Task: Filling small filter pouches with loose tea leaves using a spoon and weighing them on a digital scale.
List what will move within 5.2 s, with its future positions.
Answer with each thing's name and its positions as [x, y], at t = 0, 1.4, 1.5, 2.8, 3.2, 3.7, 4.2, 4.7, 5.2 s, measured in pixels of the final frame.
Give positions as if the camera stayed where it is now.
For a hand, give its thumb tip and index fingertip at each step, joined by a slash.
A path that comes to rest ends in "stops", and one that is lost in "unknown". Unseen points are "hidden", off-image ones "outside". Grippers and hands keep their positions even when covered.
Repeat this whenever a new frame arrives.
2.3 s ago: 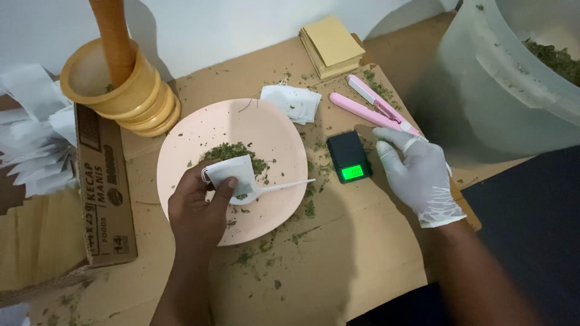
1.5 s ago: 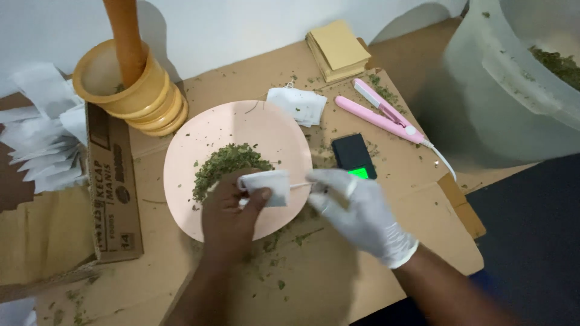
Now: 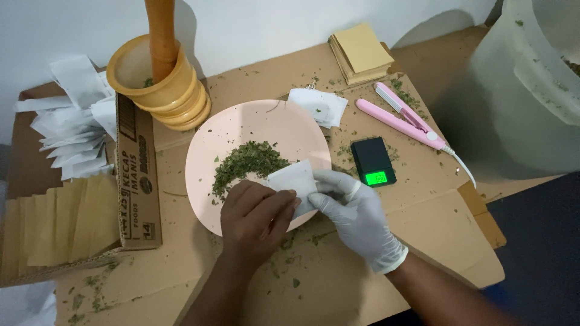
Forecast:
white filter pouch with tea leaves: [294, 185] [381, 146] [380, 146] [373, 150] stops
left hand: [294, 197]/[295, 194] [264, 185]/[264, 168] stops
right hand: [311, 197]/[314, 174] [390, 153]/[394, 135] [388, 154]/[392, 136] [404, 140]/[400, 135] [404, 143]/[401, 136] stops

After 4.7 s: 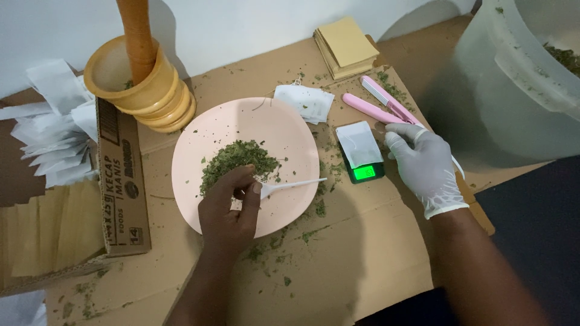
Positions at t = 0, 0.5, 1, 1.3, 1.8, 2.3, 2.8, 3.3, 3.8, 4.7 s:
white filter pouch with tea leaves: [360, 145] [360, 145] [357, 145] [362, 143] [304, 151] [196, 152] [204, 152] [212, 157] [218, 160] [229, 155]
white plastic spoon: [282, 186] [282, 186] [282, 186] [282, 186] [282, 186] [282, 186] [276, 182] [253, 130] [246, 131] [254, 142]
left hand: [252, 186]/[252, 170] [253, 186]/[251, 168] [252, 186]/[252, 169] [249, 185]/[248, 168] [259, 185]/[248, 160] [193, 164]/[181, 145] [197, 168]/[193, 164] [204, 170]/[190, 185] [204, 173]/[201, 179] [215, 175]/[201, 151]
right hand: [389, 134]/[387, 127] [387, 137]/[383, 128] [373, 147]/[377, 129] [376, 146]/[380, 128] [320, 161]/[320, 147] [260, 183]/[256, 170] [288, 185]/[286, 179] [266, 131]/[271, 125] [261, 123]/[271, 136] [269, 126]/[273, 148]

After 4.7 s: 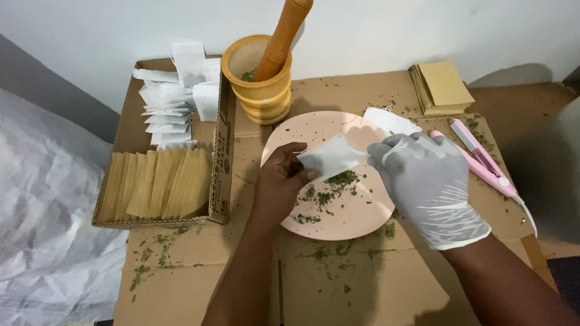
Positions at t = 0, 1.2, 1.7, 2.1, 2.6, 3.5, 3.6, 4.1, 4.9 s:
white filter pouch with tea leaves: [328, 158] [329, 161] [326, 163] [325, 163] [321, 162] [305, 143] [299, 140] [295, 139] [341, 165]
white plastic spoon: [362, 154] [358, 164] [357, 164] [357, 164] [357, 163] [382, 150] [383, 153] [341, 194] [348, 196]
left hand: [316, 173]/[307, 149] [307, 163]/[309, 153] [308, 165]/[305, 153] [305, 162]/[303, 151] [304, 163]/[299, 152] [295, 163]/[279, 138] [296, 163]/[278, 138] [297, 157]/[284, 129] [339, 181]/[338, 173]
right hand: [384, 144]/[383, 165] [368, 166]/[365, 161] [365, 167]/[362, 161] [368, 169]/[365, 161] [372, 170]/[368, 160] [396, 156]/[395, 146] [399, 159]/[396, 150] [354, 200]/[352, 192] [348, 173]/[349, 168]

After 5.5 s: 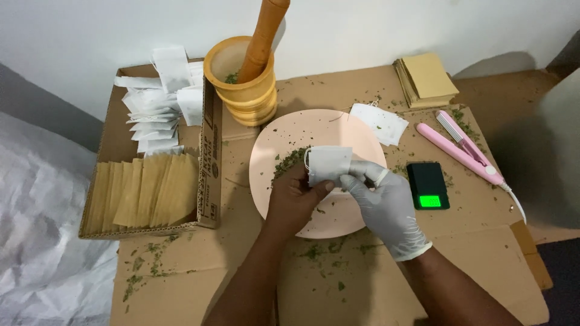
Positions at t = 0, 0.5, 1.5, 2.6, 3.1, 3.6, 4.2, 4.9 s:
white filter pouch with tea leaves: [329, 166] [337, 167] [449, 157] [353, 185] [350, 186] [350, 186] [331, 174] [329, 171]
left hand: [339, 185]/[331, 169] [339, 192]/[330, 169] [337, 185]/[336, 172] [344, 189]/[344, 184] [342, 191]/[341, 181] [341, 190]/[340, 182] [327, 183]/[324, 168] [325, 180]/[323, 164]
right hand: [336, 175]/[336, 166] [351, 180]/[350, 169] [459, 170]/[458, 150] [446, 176]/[442, 154] [445, 186]/[433, 167] [446, 186]/[433, 165] [468, 178]/[460, 152] [458, 196]/[444, 179]

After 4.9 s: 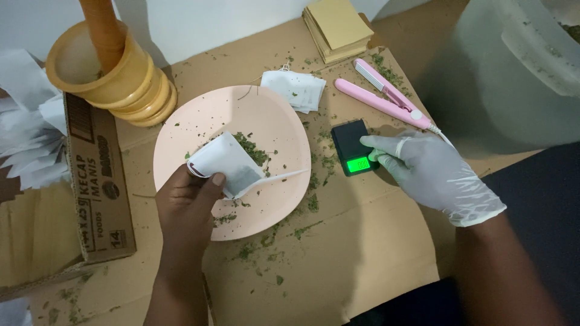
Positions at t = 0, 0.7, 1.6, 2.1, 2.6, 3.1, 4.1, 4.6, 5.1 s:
white filter pouch with tea leaves: [227, 164] [243, 168] [291, 164] [363, 125] [354, 130] stops
left hand: [221, 176]/[219, 158] [236, 181]/[233, 168] [263, 194]/[259, 171] [243, 180]/[235, 162] [242, 181]/[236, 161] [241, 182]/[235, 162] [243, 182]/[239, 163] stops
right hand: [379, 156]/[364, 139] [377, 149]/[363, 130] [305, 178]/[303, 136] [371, 136]/[362, 98] [361, 141]/[371, 105] [381, 125]/[380, 106] stops

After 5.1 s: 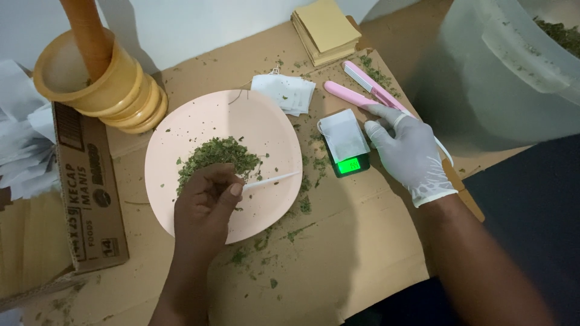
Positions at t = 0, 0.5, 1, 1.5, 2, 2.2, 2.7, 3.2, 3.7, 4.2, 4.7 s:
white filter pouch with tea leaves: [344, 135] [344, 135] [344, 135] [341, 132] [248, 159] [221, 171] [165, 164] [181, 169] [208, 175] [216, 183] [209, 167]
white plastic spoon: [258, 183] [258, 183] [258, 183] [258, 183] [258, 183] [258, 183] [269, 177] [270, 131] [277, 138] [277, 158] [283, 153]
left hand: [235, 187]/[230, 168] [233, 187]/[230, 168] [232, 186]/[230, 167] [225, 183]/[223, 165] [235, 183]/[223, 152] [214, 177]/[210, 163] [156, 169]/[156, 162] [167, 173]/[168, 167] [192, 178]/[192, 184] [206, 180]/[207, 163] [195, 175]/[174, 151]
right hand: [369, 125]/[369, 106] [367, 126]/[367, 106] [362, 133]/[365, 110] [360, 135]/[358, 116] [274, 161]/[277, 151] [243, 175]/[241, 160] [255, 185]/[256, 182] [272, 154]/[270, 145] [274, 154]/[269, 145] [267, 170]/[265, 164] [268, 166]/[264, 155]

